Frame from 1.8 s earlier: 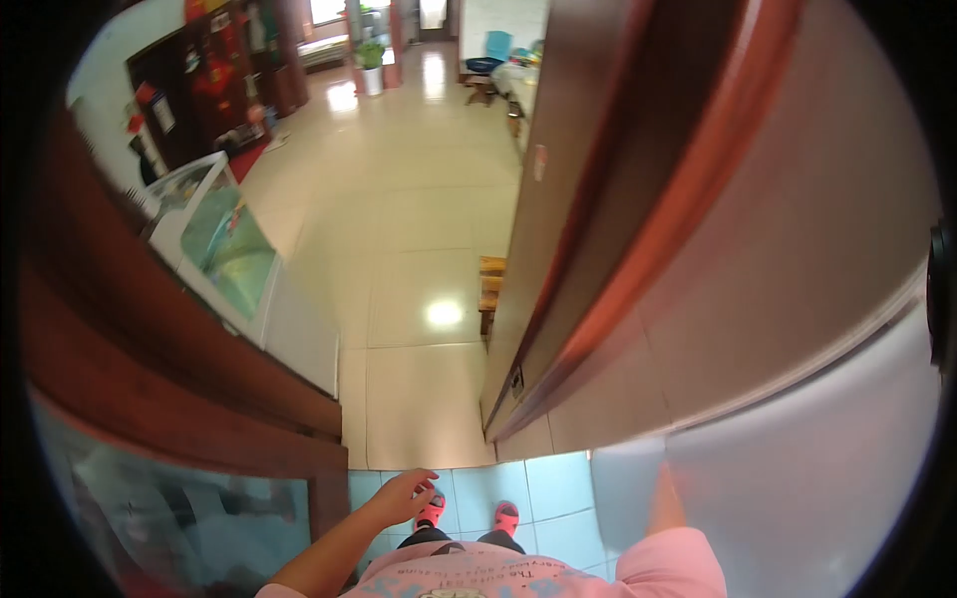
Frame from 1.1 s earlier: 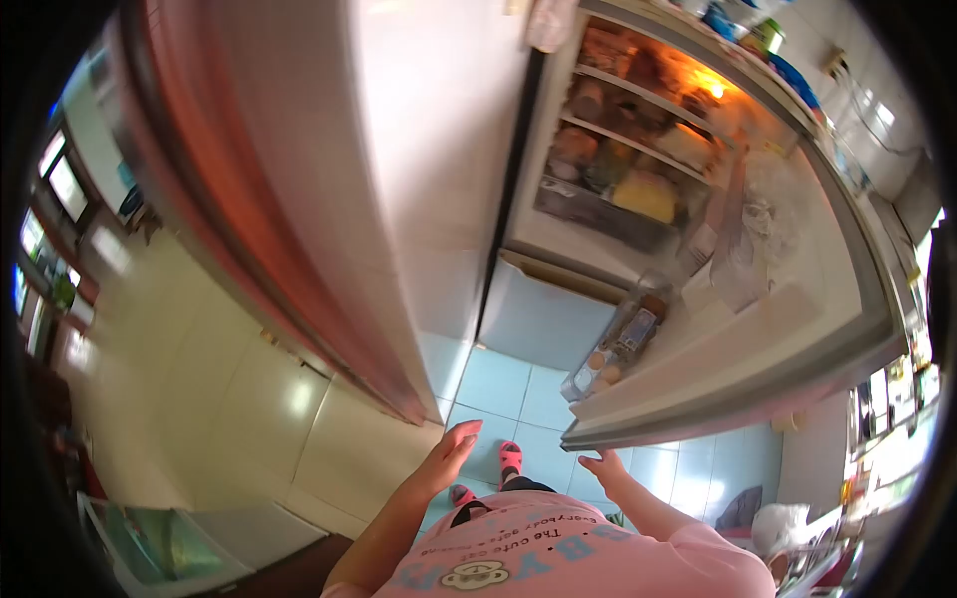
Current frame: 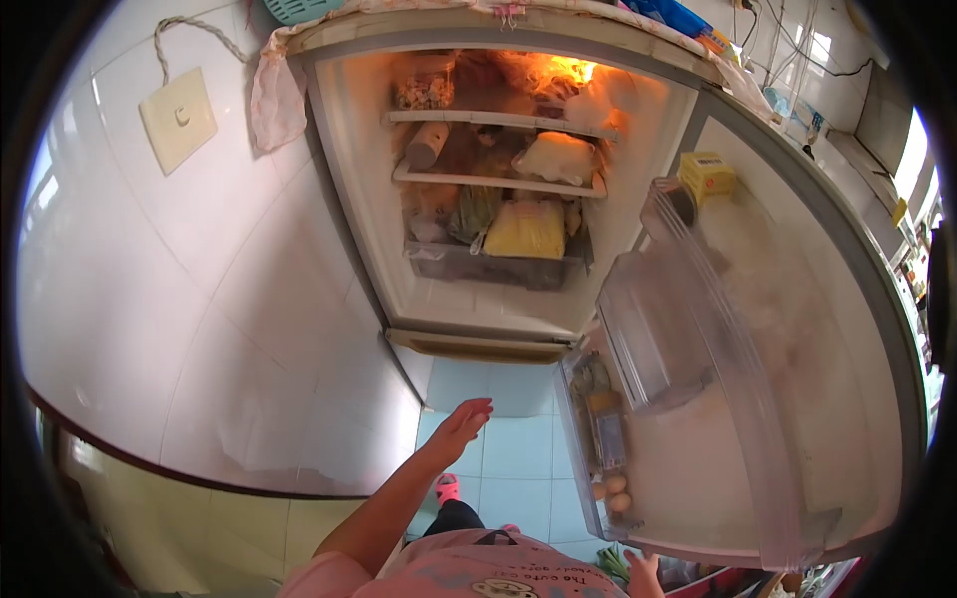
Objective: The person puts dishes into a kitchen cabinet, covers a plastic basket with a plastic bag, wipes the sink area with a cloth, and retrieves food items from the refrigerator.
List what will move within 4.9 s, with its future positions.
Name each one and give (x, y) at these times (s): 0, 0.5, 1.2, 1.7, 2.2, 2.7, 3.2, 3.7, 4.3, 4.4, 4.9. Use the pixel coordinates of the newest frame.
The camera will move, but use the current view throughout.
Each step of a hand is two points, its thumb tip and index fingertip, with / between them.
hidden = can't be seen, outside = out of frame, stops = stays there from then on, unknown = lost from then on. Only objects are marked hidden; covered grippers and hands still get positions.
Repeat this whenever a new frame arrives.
refrigerator door: (740, 344) (745, 366) stops
winter melon slice in a plastic bag: (558, 158) (558, 158) (565, 153) (572, 156) (554, 155) (523, 157) (510, 355) (525, 347) hidden hidden hidden
left hand: (484, 414)/(491, 404) (527, 247)/(527, 218) (559, 158)/(564, 137) (565, 165)/(579, 138) (537, 155)/(549, 144) (509, 139)/(516, 127) (529, 353)/(533, 348) (517, 364)/(550, 340) (532, 261)/(546, 220) (532, 257)/(549, 216) (527, 250)/(549, 222)
right hand: (626, 554)/(634, 542) (557, 517)/(558, 514) (550, 499)/(556, 495) (549, 485)/(554, 482) (543, 490)/(546, 489) (536, 426)/(542, 418) (532, 366)/(514, 361) unknown

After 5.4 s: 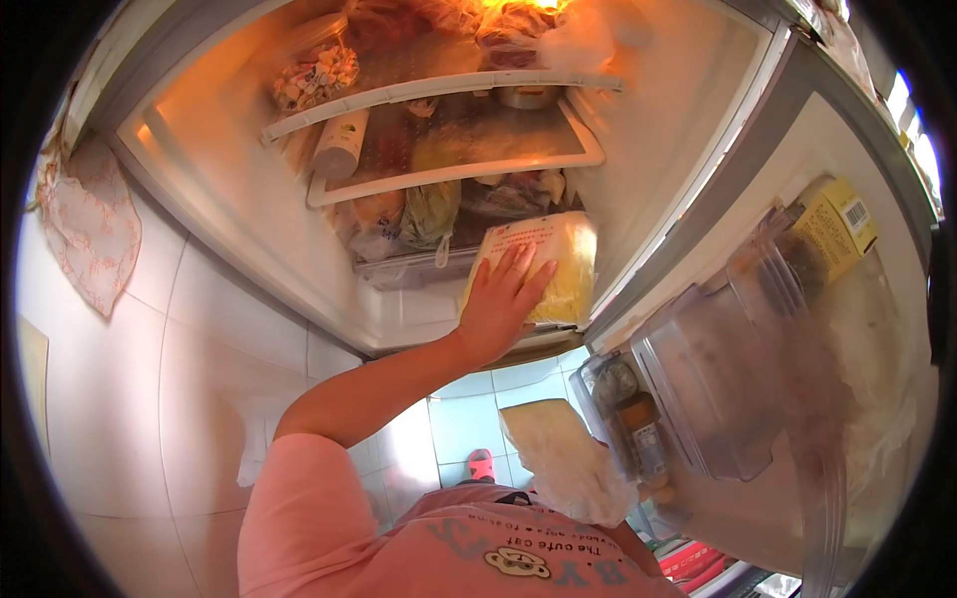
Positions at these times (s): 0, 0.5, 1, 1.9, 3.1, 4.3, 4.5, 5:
yellow food package: (531, 271) (495, 201) (443, 138) (434, 123) stops
bagged tomatoes and long dark vegetables: (511, 194) (511, 194) (511, 194) (511, 194) (511, 194) (500, 206) (499, 208) (505, 226)
left hand: (531, 323)/(552, 264) (491, 251)/(533, 182) (447, 166)/(477, 111) (474, 154)/(480, 115) (437, 321)/(423, 296) (441, 338)/(429, 312) (455, 326)/(446, 301) (474, 247)/(485, 252)

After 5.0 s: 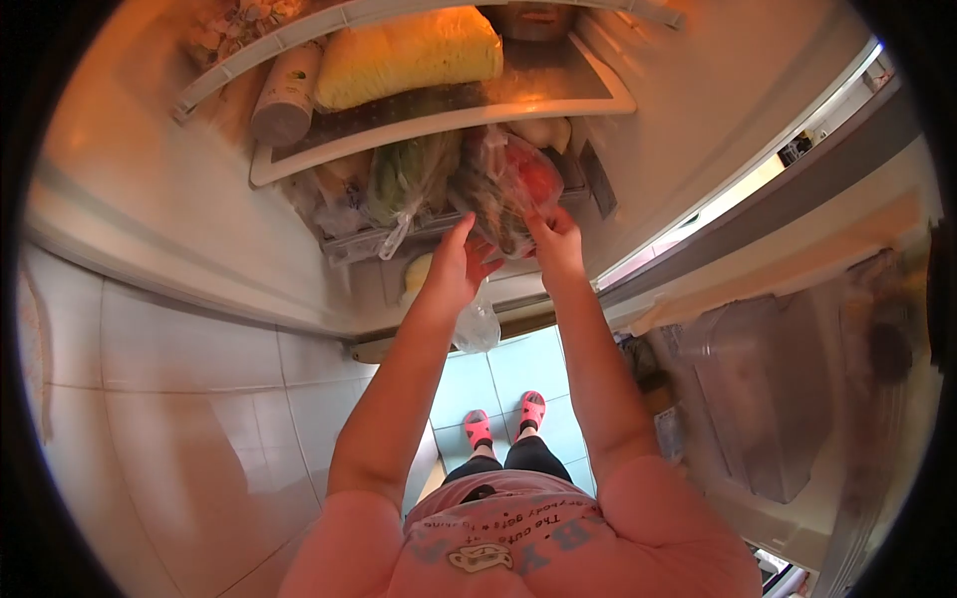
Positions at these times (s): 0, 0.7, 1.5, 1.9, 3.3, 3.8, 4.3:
bagged tomatoes and long dark vegetables: (508, 187) (501, 198) (501, 213) (511, 226) (425, 409) (425, 429) (414, 435)
small bag of white food: (538, 132) (538, 132) hidden hidden (517, 136) (500, 153) (508, 156)
left hand: (469, 215)/(483, 218) (474, 218)/(483, 213) (431, 233)/(406, 216) (403, 212)/(403, 175) (405, 428)/(396, 419) (412, 445)/(400, 433) (412, 450)/(401, 436)
right hand: (529, 208)/(528, 215) (511, 207)/(532, 189) (515, 148)/(523, 157) (550, 165)/(543, 163) (493, 143)/(519, 107) (492, 210)/(496, 185) (489, 165)/(510, 111)

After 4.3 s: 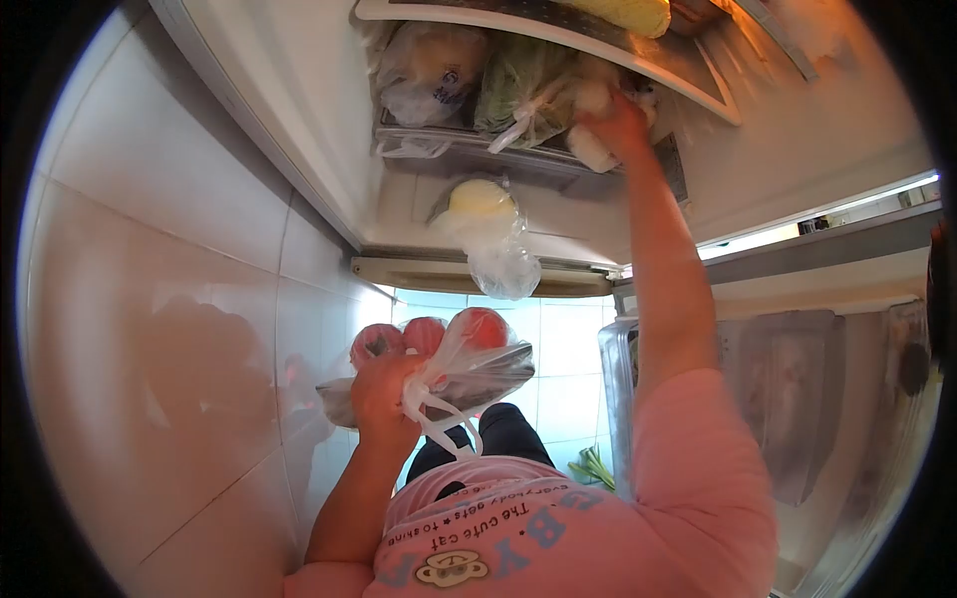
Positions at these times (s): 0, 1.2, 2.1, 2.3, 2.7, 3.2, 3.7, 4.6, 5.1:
winter melon slice in a plastic bag: (484, 221) (484, 221) (476, 209) (471, 207) (471, 208) (453, 270) (456, 263) (510, 416) (462, 549)
bagged tomatoes and long dark vegetables: (441, 366) (425, 370) (426, 377) (430, 371) (453, 350) (441, 356) (443, 362) (543, 491) (511, 590)
left hand: (423, 386)/(421, 364) (411, 390)/(402, 372) (429, 384)/(433, 370) (433, 380)/(437, 363) (447, 357)/(450, 345) (467, 338)/(475, 274) (482, 319)/(477, 298) (507, 474)/(513, 466) (461, 583)/(474, 578)
right hand: (583, 116)/(619, 78) (574, 159)/(612, 137) (517, 234)/(509, 226) (508, 215)/(503, 211) (507, 175)/(501, 171) (456, 299)/(445, 293) (464, 323)/(445, 290) (590, 549)/(588, 543) (652, 532)/(683, 513)

